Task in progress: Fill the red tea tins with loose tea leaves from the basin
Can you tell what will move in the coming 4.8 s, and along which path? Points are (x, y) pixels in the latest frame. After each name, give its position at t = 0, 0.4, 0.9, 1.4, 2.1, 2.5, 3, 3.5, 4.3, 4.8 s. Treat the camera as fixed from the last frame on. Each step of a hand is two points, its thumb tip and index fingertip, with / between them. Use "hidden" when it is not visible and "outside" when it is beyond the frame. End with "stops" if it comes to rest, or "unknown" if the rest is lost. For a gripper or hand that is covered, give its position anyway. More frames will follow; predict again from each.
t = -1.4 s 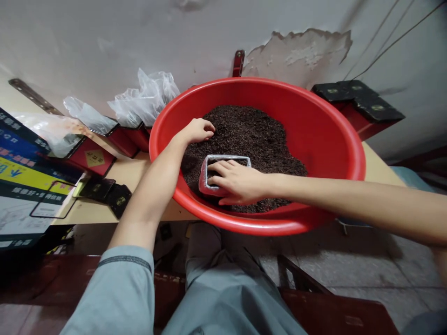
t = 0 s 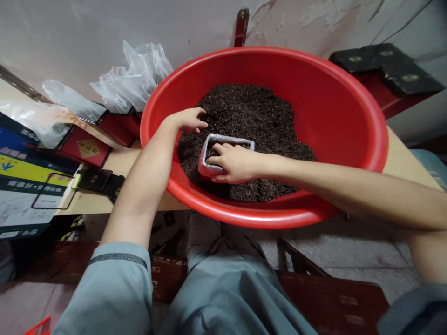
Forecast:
red tea tin: (223, 159) (223, 159) (223, 159) (223, 159) (223, 159) (222, 164) (210, 160) (216, 161) stops
clear plastic liner bag: (225, 154) (225, 154) (225, 154) (225, 154) (225, 154) (224, 158) (209, 156) (216, 157) stops
left hand: (207, 131)/(208, 116) (209, 130)/(207, 115) (206, 135)/(205, 124) (206, 137)/(205, 128) (205, 137)/(204, 129) (205, 137)/(205, 129) (206, 139)/(207, 131) stops
right hand: (212, 190)/(204, 172) (211, 184)/(205, 168) (214, 187)/(206, 169) (213, 186)/(207, 169) (217, 183)/(209, 166) (232, 181)/(222, 137) (226, 169)/(194, 137) (237, 141)/(218, 129) (219, 161)/(210, 158) (223, 123)/(223, 123)

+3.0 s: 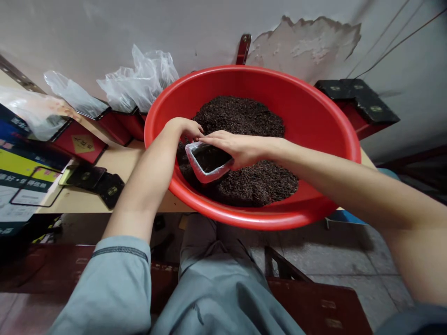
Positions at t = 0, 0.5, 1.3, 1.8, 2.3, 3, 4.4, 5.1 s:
left hand: (206, 143)/(207, 136) (205, 143)/(205, 137) (205, 142)/(204, 139) (205, 142)/(204, 138) (207, 143)/(207, 138) (208, 144)/(208, 139) (212, 148)/(206, 145) (210, 148)/(205, 143)
right hand: (226, 172)/(198, 141) (238, 147)/(220, 134) (219, 165)/(211, 161) (225, 130)/(225, 130) (227, 136)/(251, 119) (225, 140)/(239, 120) (223, 150)/(216, 132) (215, 165)/(208, 151)

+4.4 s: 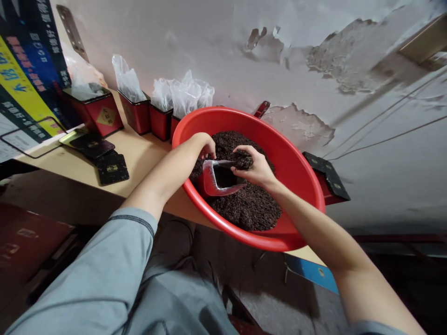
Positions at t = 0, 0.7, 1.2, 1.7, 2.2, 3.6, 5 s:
left hand: (220, 165)/(213, 161) (218, 164)/(212, 159) (219, 164)/(212, 161) (219, 162)/(215, 157) (218, 163)/(213, 158) (214, 159)/(213, 153) (211, 158)/(209, 151)
right hand: (234, 169)/(233, 153) (225, 177)/(224, 164) (230, 177)/(229, 169) (234, 173)/(230, 168) (240, 164)/(229, 150) (247, 160)/(249, 156) (231, 166)/(230, 151)

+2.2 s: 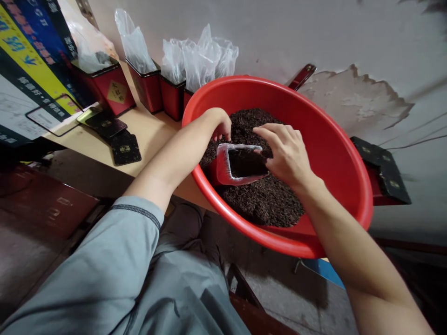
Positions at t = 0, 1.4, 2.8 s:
left hand: (234, 146)/(228, 140) (229, 142)/(229, 134) (226, 141)/(225, 132)
right hand: (262, 148)/(249, 130) (271, 144)/(274, 139) (250, 151)/(250, 132)

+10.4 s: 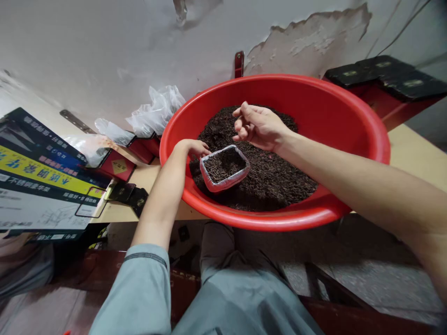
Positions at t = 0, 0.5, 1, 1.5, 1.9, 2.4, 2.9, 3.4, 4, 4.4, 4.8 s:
red tea tin: (224, 170) (224, 170) (224, 170) (224, 170) (224, 170) (224, 170) (224, 170) (224, 170) (224, 170) (224, 170) (223, 182)
clear plastic liner bag: (224, 166) (224, 166) (224, 166) (223, 162) (225, 163) (224, 166) (227, 167) (226, 159) (225, 160) (219, 166) (217, 171)
left hand: (212, 158)/(209, 150) (211, 159)/(210, 152) (232, 145)/(223, 158) (216, 155)/(218, 139) (208, 160)/(217, 151) (196, 167)/(198, 174) (192, 176)/(200, 177) (183, 168)/(180, 154) (218, 162)/(216, 162) (215, 160)/(217, 161) (224, 188)/(212, 153)
right hand: (233, 97)/(235, 117) (260, 59)/(257, 105) (224, 133)/(236, 142) (223, 154)/(234, 147) (233, 151)/(238, 150) (245, 148)/(245, 152) (250, 156)/(254, 153) (257, 131)/(260, 121) (229, 175)/(218, 156) (213, 170)/(210, 165) (211, 163)/(213, 166)

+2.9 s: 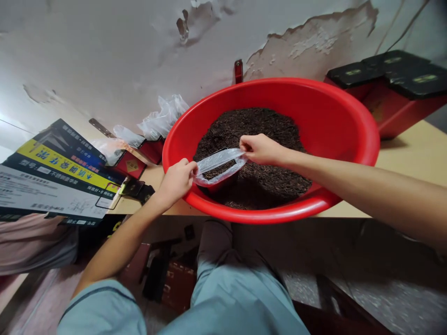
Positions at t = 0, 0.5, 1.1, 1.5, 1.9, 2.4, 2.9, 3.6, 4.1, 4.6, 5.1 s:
left hand: (188, 174)/(195, 175) (178, 166)/(177, 154) (210, 161)/(208, 162) (208, 160)/(209, 160) (217, 186)/(208, 154) (217, 186)/(215, 161) (211, 161)/(214, 162) (216, 184)/(218, 150) (199, 172)/(211, 164) unknown
right hand: (243, 156)/(244, 154) (243, 134)/(247, 125) (221, 174)/(212, 157) (208, 169)/(205, 164) (206, 162)/(208, 166) (216, 166)/(215, 150) (213, 172)/(219, 162) (209, 165)/(216, 163) (206, 167)/(214, 167) (213, 166)/(215, 173) (226, 179)/(222, 173)

